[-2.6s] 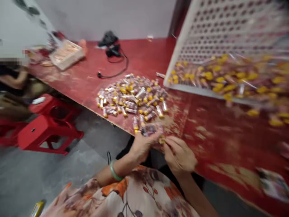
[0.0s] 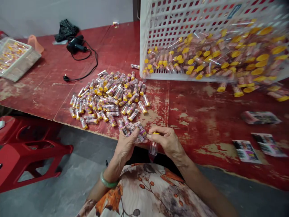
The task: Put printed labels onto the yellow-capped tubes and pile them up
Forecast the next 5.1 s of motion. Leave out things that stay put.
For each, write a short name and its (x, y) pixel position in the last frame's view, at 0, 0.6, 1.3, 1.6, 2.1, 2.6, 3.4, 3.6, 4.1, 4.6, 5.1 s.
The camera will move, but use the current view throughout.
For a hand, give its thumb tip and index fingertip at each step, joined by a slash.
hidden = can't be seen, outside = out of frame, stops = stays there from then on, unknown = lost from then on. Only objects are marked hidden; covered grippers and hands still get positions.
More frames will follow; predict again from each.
stack of printed label sleeves: (130, 130) (130, 129) (130, 132) (131, 132) (133, 132) (135, 134) (105, 134) (101, 129) (108, 133) (127, 135) (132, 133)
yellow-capped tube: (154, 145) (155, 144) (161, 140) (155, 141) (146, 132) (146, 131) (114, 127) (111, 119) hidden hidden hidden
yellow-capped tube: hidden hidden hidden hidden hidden hidden hidden hidden (209, 111) (146, 143) (158, 140)
left hand: (141, 130)/(140, 127) (142, 129)/(139, 123) (142, 129)/(140, 131) (142, 130)/(140, 131) (147, 135)/(143, 131) (151, 138)/(146, 133) (119, 131)/(114, 130) (110, 126)/(106, 127) (114, 131)/(113, 130) (138, 138)/(133, 133) (138, 133)/(134, 128)
right hand: (148, 136)/(150, 139) (151, 134)/(152, 136) (160, 144)/(166, 139) (152, 145)/(159, 139) (157, 141)/(152, 134) (155, 139)/(149, 138) (156, 120)/(154, 120) (230, 78)/(230, 82) (211, 108)/(203, 116) (140, 142)/(141, 144) (152, 138)/(152, 140)

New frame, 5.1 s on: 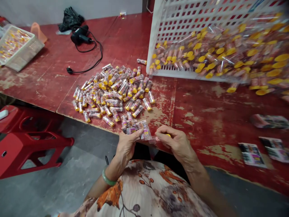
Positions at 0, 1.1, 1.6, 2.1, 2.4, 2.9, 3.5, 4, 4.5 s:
stack of printed label sleeves: (136, 129) (134, 128) (137, 129) (139, 130) (141, 131) (143, 133) (140, 132) (131, 132) (108, 121)
yellow-capped tube: (163, 137) (159, 143) (156, 140) (151, 134) (152, 133) (153, 131) (150, 130) (141, 128) (115, 118)
left hand: (143, 129)/(139, 124) (144, 127)/(139, 119) (147, 129)/(144, 125) (150, 132)/(146, 128) (152, 132)/(147, 128) (158, 135)/(149, 129) (154, 133)/(146, 130) (142, 130)/(135, 129) (118, 120)/(113, 118)
right hand: (157, 135)/(157, 137) (163, 150)/(162, 144) (155, 145)/(159, 142) (156, 142)/(155, 134) (158, 140)/(153, 135) (158, 143)/(153, 134) (156, 144)/(150, 134) (148, 140)/(145, 132) (158, 135)/(156, 137)

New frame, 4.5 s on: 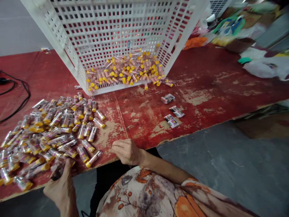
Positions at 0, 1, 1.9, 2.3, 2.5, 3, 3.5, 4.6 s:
stack of printed label sleeves: (58, 171) (74, 158) (124, 138) (122, 137) (120, 139) (115, 141) (115, 142) (109, 150)
yellow-capped tube: hidden hidden (142, 138) (150, 132) (149, 140) (137, 142) (135, 143) (117, 142)
left hand: (72, 161)/(66, 162) (77, 153)/(79, 152) (134, 136)/(129, 133) (132, 135)/(126, 133) (128, 135)/(123, 135) (121, 135)/(119, 138) (122, 137)/(121, 139) (121, 146)/(119, 144)
right hand: (115, 150)/(114, 153) (123, 82)/(122, 80) (130, 131)/(132, 133) (148, 124)/(143, 134) (153, 133)/(147, 136) (140, 144)/(135, 138) (138, 146)/(134, 139) (126, 145)/(122, 147)

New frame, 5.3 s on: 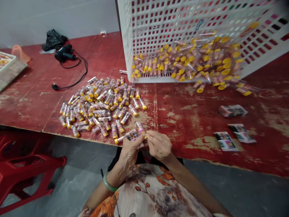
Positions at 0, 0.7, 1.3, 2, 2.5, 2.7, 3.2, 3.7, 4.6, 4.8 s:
stack of printed label sleeves: (132, 135) (134, 132) (136, 129) (133, 130) (134, 132) (133, 132) (131, 132) (134, 134) (131, 135) (125, 129)
yellow-capped tube: (142, 104) (148, 104) (159, 130) (160, 144) (153, 143) (153, 145) (148, 141) (144, 134) (139, 133) (132, 126)
right hand: (149, 138)/(144, 138) (149, 106)/(147, 104) (147, 133)/(153, 133) (160, 148)/(156, 140) (158, 147)/(156, 140) (154, 148)/(155, 140) (147, 143)/(147, 138) (154, 142)/(149, 139) (148, 141)/(141, 138) (140, 133)/(137, 132)

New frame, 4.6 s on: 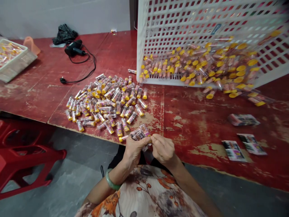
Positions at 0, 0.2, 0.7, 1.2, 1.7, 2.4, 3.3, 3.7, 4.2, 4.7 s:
stack of printed label sleeves: (138, 134) (131, 127) (99, 114) (126, 125) (139, 129) (136, 129) (134, 131) (138, 134) (138, 135) (116, 122)
yellow-capped tube: (146, 133) (139, 125) (109, 109) hidden hidden hidden hidden hidden hidden hidden
yellow-capped tube: (145, 93) (145, 93) (145, 93) (162, 98) (164, 134) (164, 149) (147, 136) (149, 133) (148, 134) (124, 120)
left hand: (153, 138)/(148, 134) (142, 127)/(140, 125) (108, 106)/(112, 109) (137, 125)/(133, 122) (150, 132)/(145, 128) (146, 131)/(143, 126) (148, 134)/(145, 132) (153, 140)/(150, 134) (155, 143)/(150, 136) (129, 125)/(126, 124)
right hand: (155, 142)/(148, 138) (147, 133)/(144, 132) (150, 93)/(150, 93) (162, 99)/(157, 99) (151, 135)/(157, 134) (165, 151)/(164, 144) (149, 145)/(147, 137) (156, 145)/(152, 137) (157, 146)/(152, 140) (145, 129)/(141, 123)

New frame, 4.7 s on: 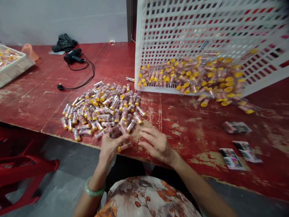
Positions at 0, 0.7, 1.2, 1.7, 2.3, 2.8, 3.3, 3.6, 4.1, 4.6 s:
stack of printed label sleeves: (115, 131) (122, 128) (144, 134) (142, 136) (144, 140) (140, 139) (138, 138) (138, 138) (140, 143) (142, 140)
yellow-capped tube: hidden hidden (176, 144) (173, 147) (171, 148) (161, 149) (158, 148) (150, 139) (152, 141) (151, 136)
left hand: (129, 134)/(125, 133) (128, 125)/(130, 125) (156, 137)/(150, 134) (153, 136)/(147, 133) (154, 136)/(150, 137) (151, 137)/(148, 138) (148, 136)/(147, 137) (150, 139)/(148, 138) (155, 146)/(152, 143) (157, 142)/(150, 138)
right hand: (145, 138)/(140, 133) (160, 85)/(162, 77) (167, 139)/(168, 132) (174, 143)/(168, 135) (172, 152)/(176, 144) (160, 154)/(165, 151) (157, 153)/(160, 149) (156, 152)/(155, 142) (160, 149)/(155, 148) (160, 147)/(154, 144)

